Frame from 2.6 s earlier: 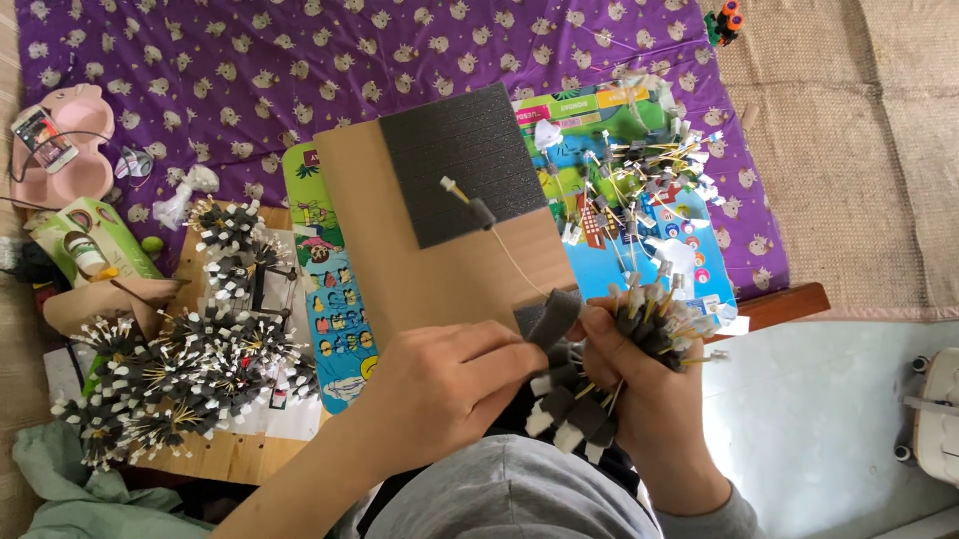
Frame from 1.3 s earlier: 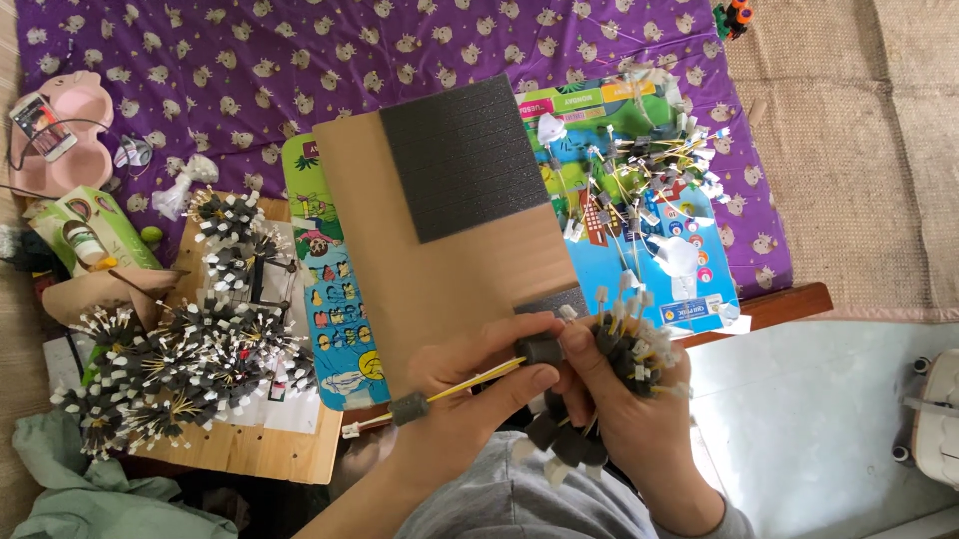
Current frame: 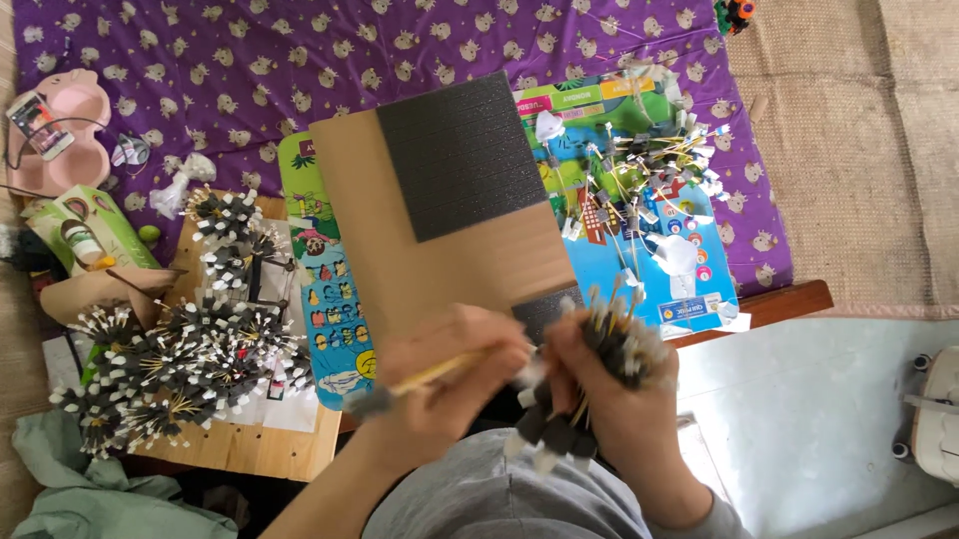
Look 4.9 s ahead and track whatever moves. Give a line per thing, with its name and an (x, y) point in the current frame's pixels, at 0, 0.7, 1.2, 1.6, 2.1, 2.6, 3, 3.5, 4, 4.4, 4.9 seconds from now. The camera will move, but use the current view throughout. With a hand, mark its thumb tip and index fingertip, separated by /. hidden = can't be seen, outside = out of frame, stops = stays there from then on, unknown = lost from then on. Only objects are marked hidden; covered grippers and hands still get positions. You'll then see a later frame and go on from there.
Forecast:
bundle of foam-wrapped cables: (596, 374) (636, 369) (632, 362) (623, 408) (627, 391) (635, 377) (641, 388) (634, 395) (629, 389) (627, 394) (642, 392)
brown backing sheet with black foam: (447, 232) (447, 232) (447, 232) (447, 232) (450, 234) (427, 258) stops
yellow cable with white connectors: hidden hidden hidden (572, 348) (584, 327) (579, 324) (563, 291) (567, 301) (568, 285) (566, 285) (536, 308)
dark gray foam strip: hidden hidden hidden hidden hidden (477, 258) (586, 331) (587, 330) (585, 321) (587, 323) (581, 346)
left hand: (518, 353)/(525, 345) (543, 228)/(543, 231) (589, 251)/(586, 263) (578, 319)/(578, 319) (588, 303)/(576, 300) (482, 261)/(481, 231) (586, 336)/(577, 334) (586, 331)/(579, 331) (588, 322)/(579, 329) (594, 321)/(577, 333) (563, 365)/(564, 353)
right hand: (559, 325)/(557, 348) (626, 317)/(611, 303) (641, 309)/(631, 292) (598, 369)/(593, 366) (611, 339)/(601, 341) (622, 333)/(608, 330) (611, 343)/(610, 351) (607, 353)/(609, 344) (597, 349)/(608, 344) (594, 355)/(605, 348) (630, 355)/(623, 342)

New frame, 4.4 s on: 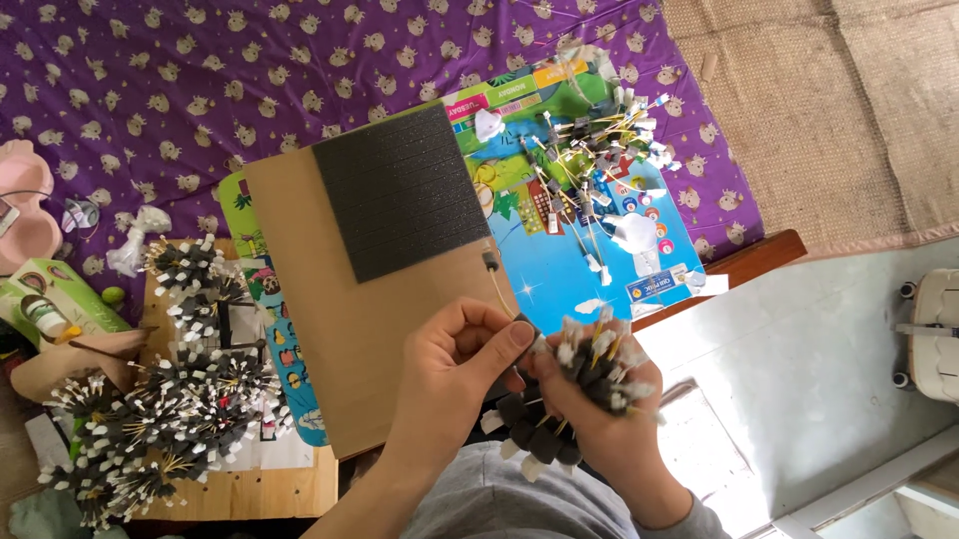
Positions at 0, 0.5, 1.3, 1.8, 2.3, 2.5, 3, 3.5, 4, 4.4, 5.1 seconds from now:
bundle of foam-wrapped cables: (578, 392) (590, 389) (599, 392) (605, 395) (597, 407) (586, 413) (600, 407) (589, 391) (594, 389) (645, 381) (570, 343)
yellow cable with white connectors: (501, 293) (477, 320) (489, 312) (498, 307) (463, 336) (447, 345) (446, 371) (474, 353) (553, 364) hidden hidden
dark gray foam strip: (523, 329) (529, 351) (532, 370) (550, 343) (529, 357) (518, 367) (533, 373) (487, 380) hidden hidden hidden
left hand: (529, 327)/(516, 341) (512, 373)/(514, 360) (515, 381)/(528, 301) (527, 371)/(552, 363) (508, 379)/(511, 280) (510, 348)/(517, 294) (544, 409)/(524, 303) (525, 387)/(513, 370) (560, 369)/(547, 401) (529, 207)/(552, 193) (496, 288)/(500, 291)
right hand: (541, 359)/(552, 349) (574, 353)/(567, 341) (563, 362)/(576, 352) (583, 354)/(580, 346) (552, 395)/(569, 368) (541, 400)/(552, 380) (567, 370)/(558, 363) (555, 361)/(553, 321) (579, 361)/(556, 316) (626, 348)/(642, 346) (543, 294)/(532, 288)

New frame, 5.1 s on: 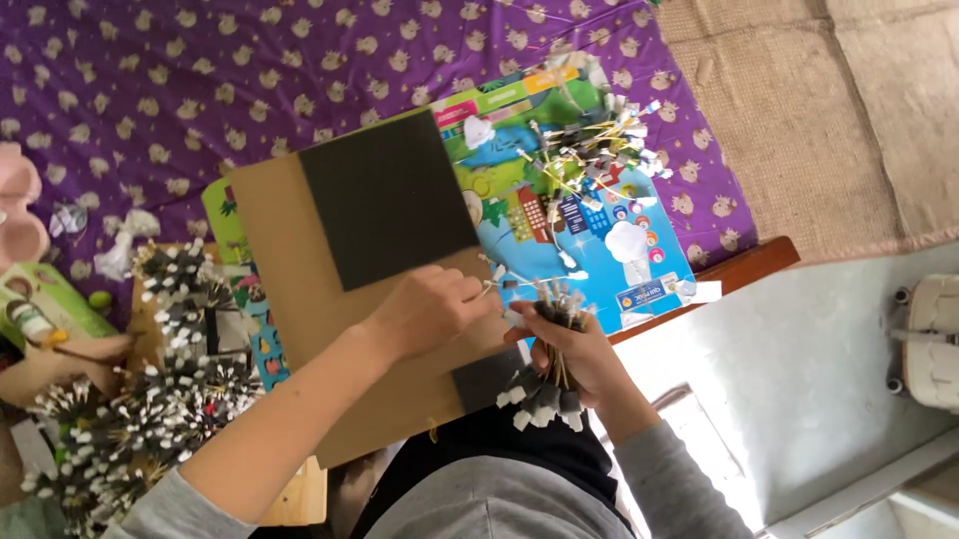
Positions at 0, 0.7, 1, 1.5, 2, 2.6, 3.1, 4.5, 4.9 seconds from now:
bundle of foam-wrapped cables: (554, 359) (564, 395) (550, 391) (547, 380) (558, 395) (559, 395) (546, 400) (563, 425) (569, 419)
brown backing sheet with black foam: (375, 284) (367, 293) (368, 295) (343, 311) stops
yellow cable with white connectors: (491, 284) (510, 328) (496, 328) (486, 327) (470, 311) (461, 296) (453, 305) (438, 407) (457, 389)
yellow cable with white connectors: (536, 280) (513, 297) stops
dark gray foam strip: hidden hidden hidden (357, 349) (480, 370) (491, 365) hidden (485, 367) (491, 364)
left hand: (480, 302)/(484, 304) (510, 381)/(509, 345) (510, 385)/(504, 367) (343, 347)/(339, 328) (487, 370)/(489, 342) (501, 352)/(496, 349) (496, 349)/(474, 356) (461, 320)/(474, 340) (480, 350)/(486, 335)
right hand: (526, 309)/(516, 302) (540, 356)/(516, 350) (530, 352)/(521, 357) (519, 344)/(517, 343) (533, 350)/(526, 339) (521, 363)/(540, 349) (503, 390)/(522, 360) (522, 421)/(533, 392) (531, 403)/(535, 378)

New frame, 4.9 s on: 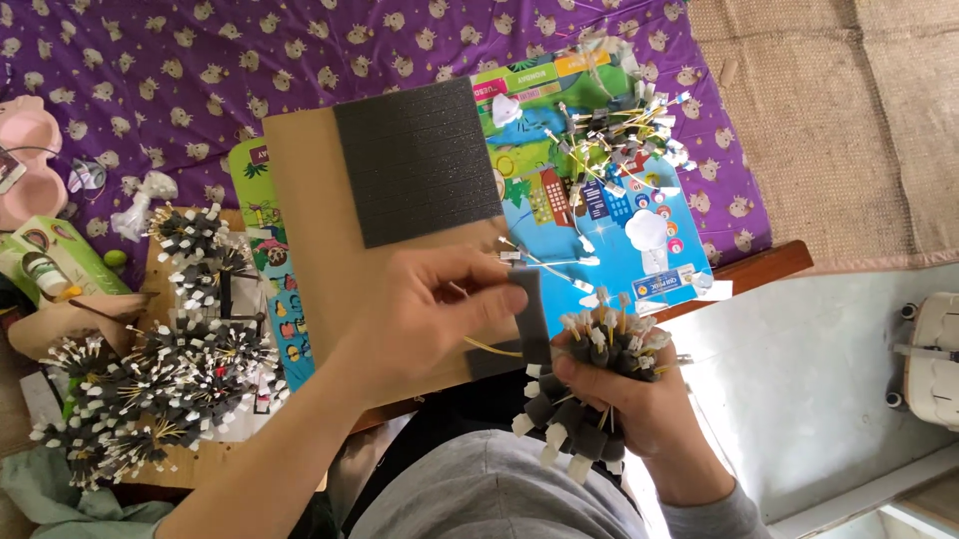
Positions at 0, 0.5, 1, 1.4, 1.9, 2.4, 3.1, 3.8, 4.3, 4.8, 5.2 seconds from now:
bundle of foam-wrapped cables: (596, 382) (619, 367) (616, 363) (609, 380) (602, 381) (589, 399) (606, 383) (597, 375) (599, 354) (610, 337) (612, 386)
yellow cable with white connectors: (487, 347) (507, 270) (504, 257) (485, 296) (469, 316) (453, 323) (451, 350) (438, 320) hidden hidden hidden
yellow cable with white connectors: (466, 265) (466, 265) (466, 265) (466, 265) (466, 265) (466, 265) (466, 265) (466, 265) (466, 265) (523, 321) (559, 355)
dark gray foam strip: (530, 317) (557, 324) (553, 323) (546, 319) (536, 334) (523, 344) (534, 345) hidden hidden hidden hidden
left hand: (522, 303)/(526, 290) (526, 374)/(556, 359) (521, 365)/(550, 353) (532, 357)/(555, 316) (537, 374)/(551, 301) (517, 317)/(548, 310) (540, 373)/(561, 319) (504, 344)/(519, 344) (486, 309)/(494, 311) (457, 269)/(450, 273) (527, 346)/(528, 322)
right hand: (560, 364)/(564, 341) (587, 327)/(586, 321) (585, 327)/(587, 315) (565, 359)/(585, 341) (557, 366)/(571, 342) (546, 399)/(553, 377) (560, 357)/(564, 342) (564, 331)/(565, 361) (569, 337)/(573, 296) (581, 299)/(579, 282) (583, 358)/(580, 365)

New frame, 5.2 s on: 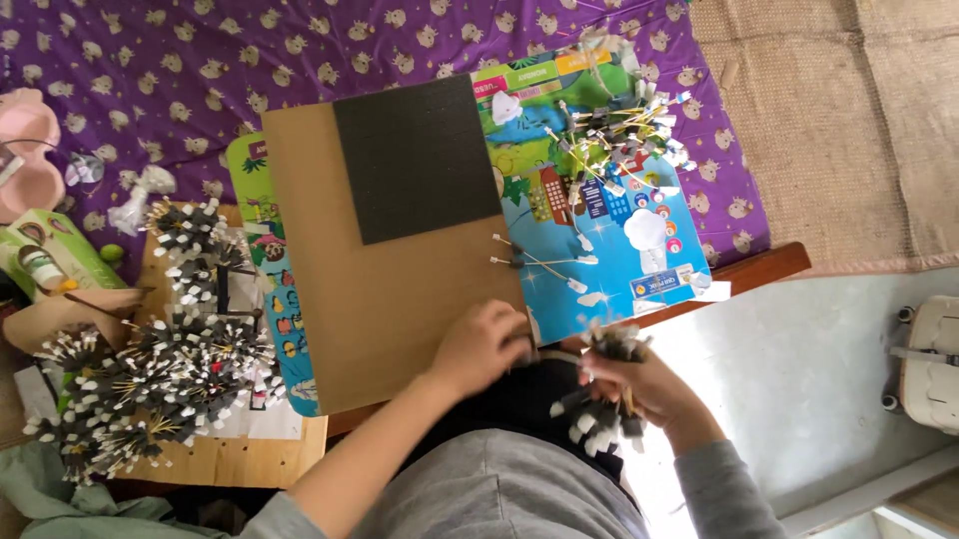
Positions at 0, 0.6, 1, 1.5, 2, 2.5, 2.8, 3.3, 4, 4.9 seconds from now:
bundle of foam-wrapped cables: (608, 386) (598, 390) (584, 381) (585, 381) (576, 383) (575, 386) (591, 376) (593, 406) (605, 359) (589, 366)
yellow cable with white connectors: (554, 355) (538, 373) (528, 359) (524, 328) (520, 286) (511, 284) (491, 275) (439, 413) (481, 286) (434, 301)
dark gray foam strip: hidden hidden hidden (374, 316) (545, 339) (547, 332) (519, 325) (500, 365) (536, 323) (515, 311)
left hand: (524, 346)/(524, 321) (529, 349)/(531, 314) (538, 337)/(529, 319) (367, 291)/(368, 268) (561, 349)/(550, 336) (550, 334)/(534, 337) (536, 340)/(534, 336) (483, 351)/(524, 330) (530, 376)/(546, 369) (518, 358)/(532, 291)
right hand: (579, 358)/(577, 365) (563, 370)/(567, 376) (551, 365)/(554, 365) (554, 358)/(558, 350) (564, 343)/(548, 336) (560, 339)/(545, 326) (566, 332)/(566, 317) (554, 394)/(549, 377) (571, 310)/(570, 312) (551, 331)/(551, 317)

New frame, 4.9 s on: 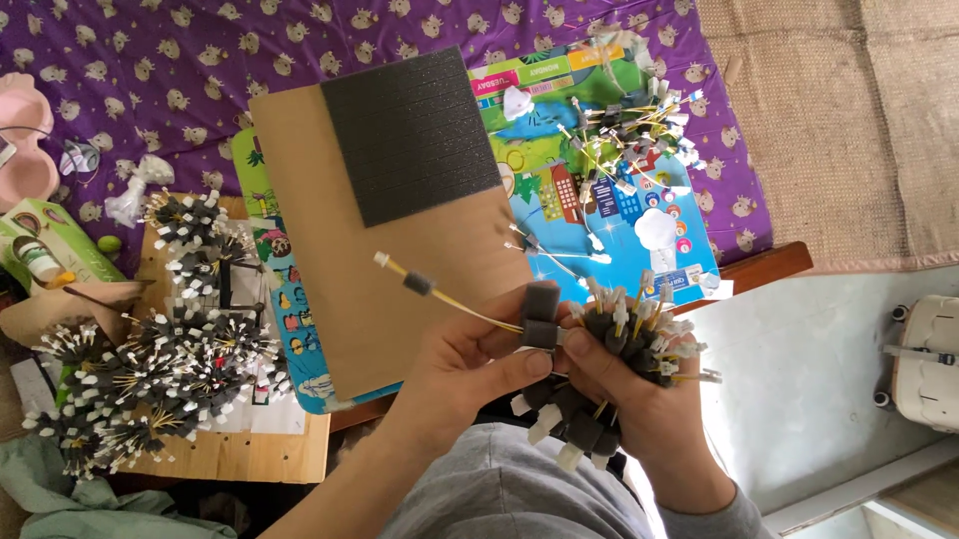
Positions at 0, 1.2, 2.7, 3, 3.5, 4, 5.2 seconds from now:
bundle of foam-wrapped cables: (611, 371) (606, 375) (644, 365) (610, 365) (588, 346) (611, 348) (600, 379)
yellow cable with white connectors: (562, 255) (562, 255) hidden (560, 398) (550, 383) hidden (472, 279)
dark gray foam strip: (513, 335) (513, 335) (513, 335) (484, 331) (427, 324) (540, 372) (529, 329)
left hand: (545, 364)/(556, 295) (552, 400)/(521, 436) (538, 310)/(531, 277) (531, 338)/(541, 328) (392, 282)/(410, 314) (554, 367)/(552, 354) (542, 343)/(537, 339)
right hand: (573, 336)/(573, 321) (582, 340)/(583, 337) (615, 332)/(612, 344) (576, 348)/(567, 346) (547, 336)/(549, 329) (582, 309)/(575, 298) (557, 344)/(566, 342)

